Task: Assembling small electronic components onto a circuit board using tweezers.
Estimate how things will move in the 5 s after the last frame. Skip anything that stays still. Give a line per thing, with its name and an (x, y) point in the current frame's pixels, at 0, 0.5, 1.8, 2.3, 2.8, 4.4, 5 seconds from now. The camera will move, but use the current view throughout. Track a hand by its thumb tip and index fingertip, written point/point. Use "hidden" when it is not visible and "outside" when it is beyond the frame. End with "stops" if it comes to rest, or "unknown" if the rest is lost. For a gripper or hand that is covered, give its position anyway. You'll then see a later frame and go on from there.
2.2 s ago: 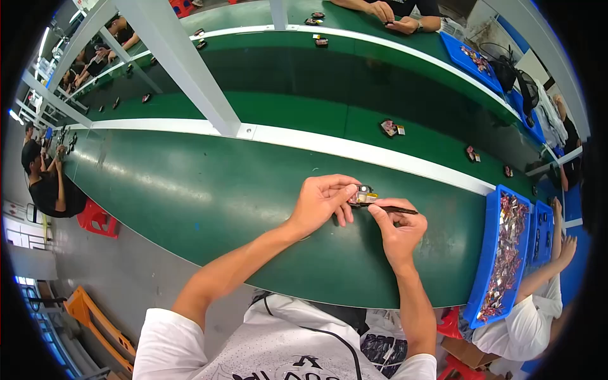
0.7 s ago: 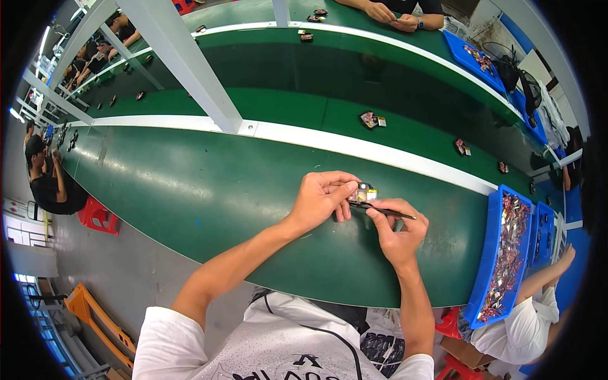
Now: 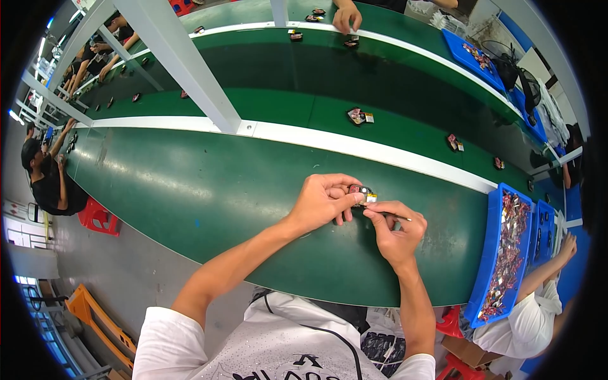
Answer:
black tweezers: (388, 214) (389, 220) (385, 224) (373, 225) (377, 225) (396, 220) (385, 220)
small black circuit module with battery: (361, 197) (366, 198) (364, 200) (360, 201) (362, 201) (376, 151) (362, 120)
small black circuit module with battery: (359, 117) (359, 117) (359, 117) (359, 117) (359, 117) (359, 117) (301, 107)
left hand: (359, 194)/(362, 188) (363, 195)/(363, 189) (359, 196)/(361, 189) (349, 200)/(352, 190) (353, 197)/(355, 188) (371, 144)/(369, 143) (292, 104)/(282, 101)
right hand: (368, 208)/(373, 206) (371, 212)/(374, 211) (367, 215)/(370, 215) (360, 217)/(362, 218) (363, 216)/(366, 216) (380, 215)/(388, 213) (374, 215)/(381, 212)

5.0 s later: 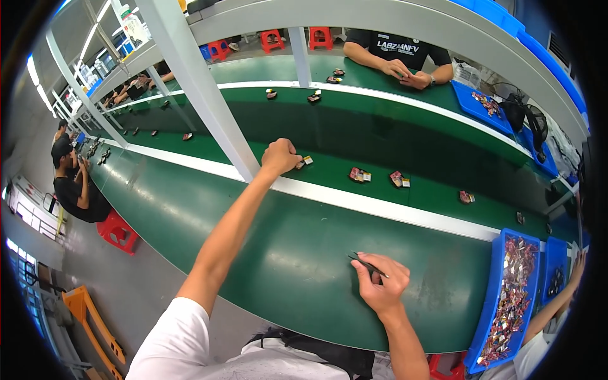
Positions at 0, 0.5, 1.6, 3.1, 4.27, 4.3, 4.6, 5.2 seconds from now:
black tweezers: (369, 266) (387, 248) (385, 251) (385, 256) (380, 261) (381, 261) (381, 258) (380, 264)
small black circuit module with battery: (303, 161) (333, 221) (343, 234) (349, 238) (352, 241) (352, 241) (354, 244) (355, 247)
left hand: (300, 159)/(291, 155) (335, 217)/(335, 212) (350, 241)/(352, 235) (349, 239)/(358, 239) stops
right hand: (358, 260)/(364, 257) (371, 248)/(376, 246) (369, 251)/(373, 248) (371, 254)/(377, 251) (365, 256)/(369, 254) (364, 256)/(368, 254) (365, 256)/(370, 252) (361, 261)/(365, 259)

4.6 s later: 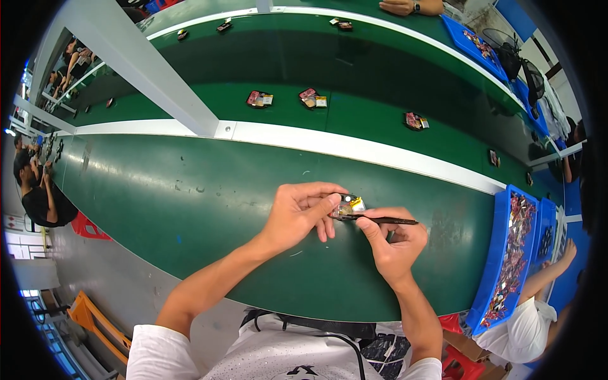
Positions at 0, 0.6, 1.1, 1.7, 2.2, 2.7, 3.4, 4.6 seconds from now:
black tweezers: (382, 219) (383, 228) (370, 243) (402, 205) (403, 206) (405, 207) (402, 208) (404, 220)
small black circuit module with battery: (349, 207) (349, 209) (344, 209) (354, 111) stops
small black circuit module with battery: (313, 99) (313, 99) (313, 99) (313, 99) (331, 121) (397, 213) (386, 211) (383, 209)
left hand: (335, 197)/(345, 194) (338, 199)/(347, 196) (340, 208)/(345, 197) (343, 87)/(332, 82) (296, 97)/(293, 98) (365, 191)/(366, 187) (365, 200)/(366, 192) (365, 197)/(371, 192)
right hand: (362, 217)/(368, 212) (357, 224)/(363, 222) (352, 227)/(351, 231) (387, 199)/(395, 196) (387, 205)/(395, 201) (389, 208)/(395, 204) (385, 209)/(389, 205) (386, 216)/(390, 213)

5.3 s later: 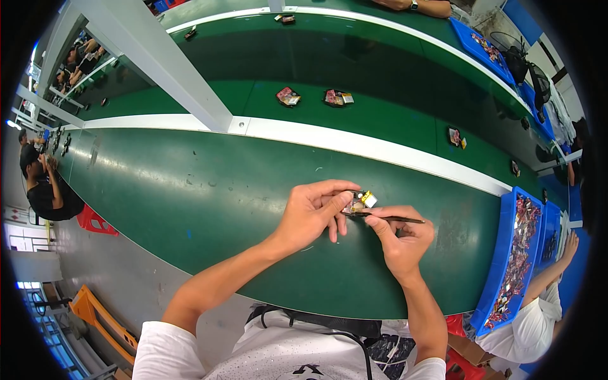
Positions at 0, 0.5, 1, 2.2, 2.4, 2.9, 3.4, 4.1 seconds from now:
black tweezers: (389, 218) (391, 219) (393, 231) (410, 201) (410, 201) (402, 208) (402, 205) (407, 205)
small black circuit module with battery: (357, 203) (362, 205) (367, 207) (362, 104) stops
small black circuit module with battery: (338, 97) (338, 97) (338, 97) (343, 121) (371, 179) (373, 198) (375, 199) (378, 200)
right hand: (369, 216)/(375, 212) (371, 216)/(377, 211) (371, 219)/(374, 221) (394, 201)/(400, 196) (395, 201)/(400, 195) (387, 205)/(394, 200) stops

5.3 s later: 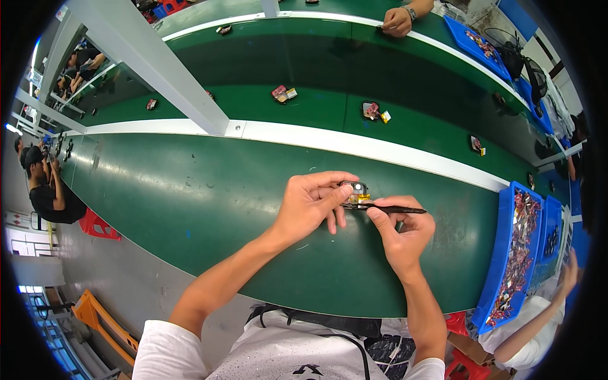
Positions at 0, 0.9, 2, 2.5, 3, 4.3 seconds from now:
black tweezers: (391, 209) (393, 231) (399, 217) (405, 210) (395, 207) (395, 204)
small black circuit module with battery: (355, 195) (379, 204) (231, 94) stops
small black circuit module with battery: (374, 112) (374, 112) (354, 113) (352, 160) (353, 198) (358, 204)
left hand: (348, 189)/(356, 180) (363, 200)/(367, 189) (349, 102)/(343, 93) (343, 148)/(336, 148) (346, 185)/(339, 184) (349, 194)/(353, 187)
right hand: (373, 206)/(379, 201) (374, 217)/(376, 220) (383, 213)/(392, 209) (385, 212)/(391, 207) (378, 207)/(384, 200) (379, 206)/(382, 199)

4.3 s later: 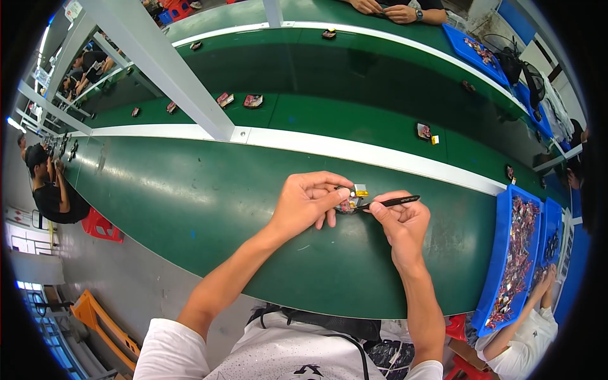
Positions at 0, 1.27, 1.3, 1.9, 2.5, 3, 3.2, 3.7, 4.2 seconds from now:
black tweezers: (389, 202) (388, 221) (388, 221) (386, 225) (381, 219) (380, 220) (377, 222) (371, 224) (377, 202)
small black circuit module with battery: (351, 200) (355, 201) (355, 201) (352, 202) (349, 202) (347, 199) (345, 199) (341, 200) (286, 90)
left hand: (344, 193)/(349, 186) (344, 190)/(356, 185) (344, 190)/(356, 185) (342, 191)/(354, 187) (341, 194)/(350, 188) (339, 192)/(348, 186) (340, 193)/(347, 187) (339, 199)/(343, 191) (284, 88)/(278, 83)
right hand: (374, 204)/(377, 198) (367, 215)/(372, 212) (367, 215)/(372, 212) (362, 217)/(366, 216) (362, 215)/(368, 212) (359, 216)/(365, 212) (356, 217)/(361, 214) (350, 217)/(352, 217) (360, 198)/(369, 193)

